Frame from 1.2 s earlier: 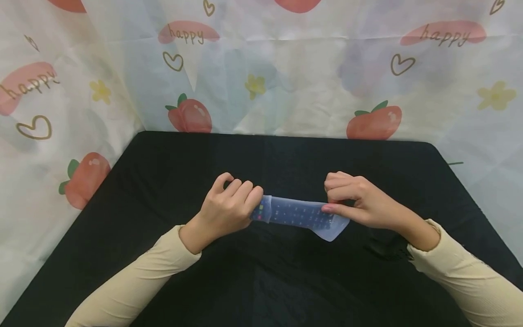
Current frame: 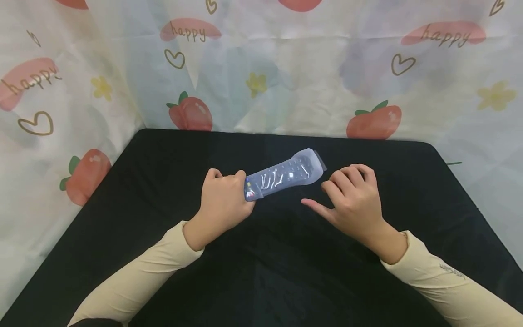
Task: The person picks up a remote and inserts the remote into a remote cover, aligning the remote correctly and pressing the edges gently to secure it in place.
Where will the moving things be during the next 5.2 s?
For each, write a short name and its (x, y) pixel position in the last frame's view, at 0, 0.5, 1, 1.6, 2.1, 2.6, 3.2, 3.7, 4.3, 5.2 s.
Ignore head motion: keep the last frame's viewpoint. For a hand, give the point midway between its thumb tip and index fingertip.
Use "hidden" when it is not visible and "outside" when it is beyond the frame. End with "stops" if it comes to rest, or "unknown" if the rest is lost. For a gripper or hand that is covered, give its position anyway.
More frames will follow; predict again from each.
black remote control: (268, 181) (279, 175) (282, 174) (270, 173) (275, 174) (279, 174) (282, 170) (278, 171) (281, 170) (281, 188)
translucent silicone remote cover: (273, 179) (283, 172) (286, 172) (274, 173) (277, 175) (277, 174) (280, 171) (276, 171) (280, 171) (279, 189)
left hand: (255, 190) (266, 188) (267, 183) (254, 161) (262, 163) (273, 172) (283, 171) (280, 173) (280, 175) (277, 191)
right hand: (326, 192) (326, 175) (335, 171) (321, 171) (329, 179) (324, 176) (338, 168) (335, 182) (332, 180) (338, 208)

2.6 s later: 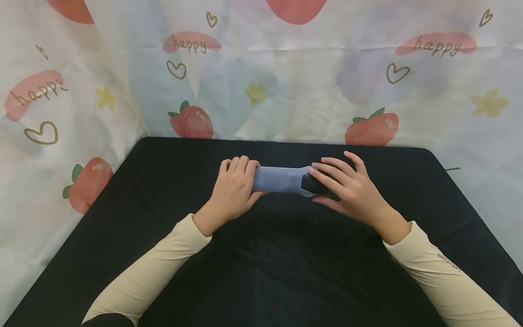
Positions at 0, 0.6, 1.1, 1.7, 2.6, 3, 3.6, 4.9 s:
black remote control: (278, 180) (280, 176) (277, 176) (280, 175) (280, 194) (278, 200) (277, 199) (273, 202)
translucent silicone remote cover: (275, 180) (278, 176) (275, 177) (278, 176) (278, 194) (278, 200) (279, 199) (274, 202)
left hand: (272, 178) (281, 176) (279, 179) (279, 180) (276, 196) (278, 201) (278, 201) (269, 201)
right hand: (322, 181) (334, 173) (332, 186) (328, 185) (335, 212) (338, 213) (340, 209) (333, 207)

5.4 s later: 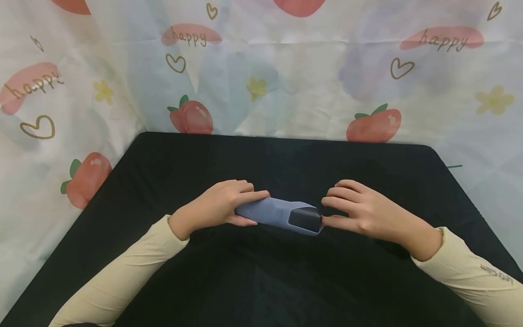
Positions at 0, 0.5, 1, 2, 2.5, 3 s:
black remote control: (275, 213) (273, 204) (279, 205) (286, 198) (289, 167) (285, 154)
translucent silicone remote cover: (275, 213) (273, 204) (279, 205) (286, 198) (289, 167) (285, 154)
left hand: (270, 209) (270, 204) (277, 203) (287, 197) (274, 167) (277, 155)
right hand: (335, 216) (329, 207) (334, 216) (327, 193) (328, 169) (318, 156)

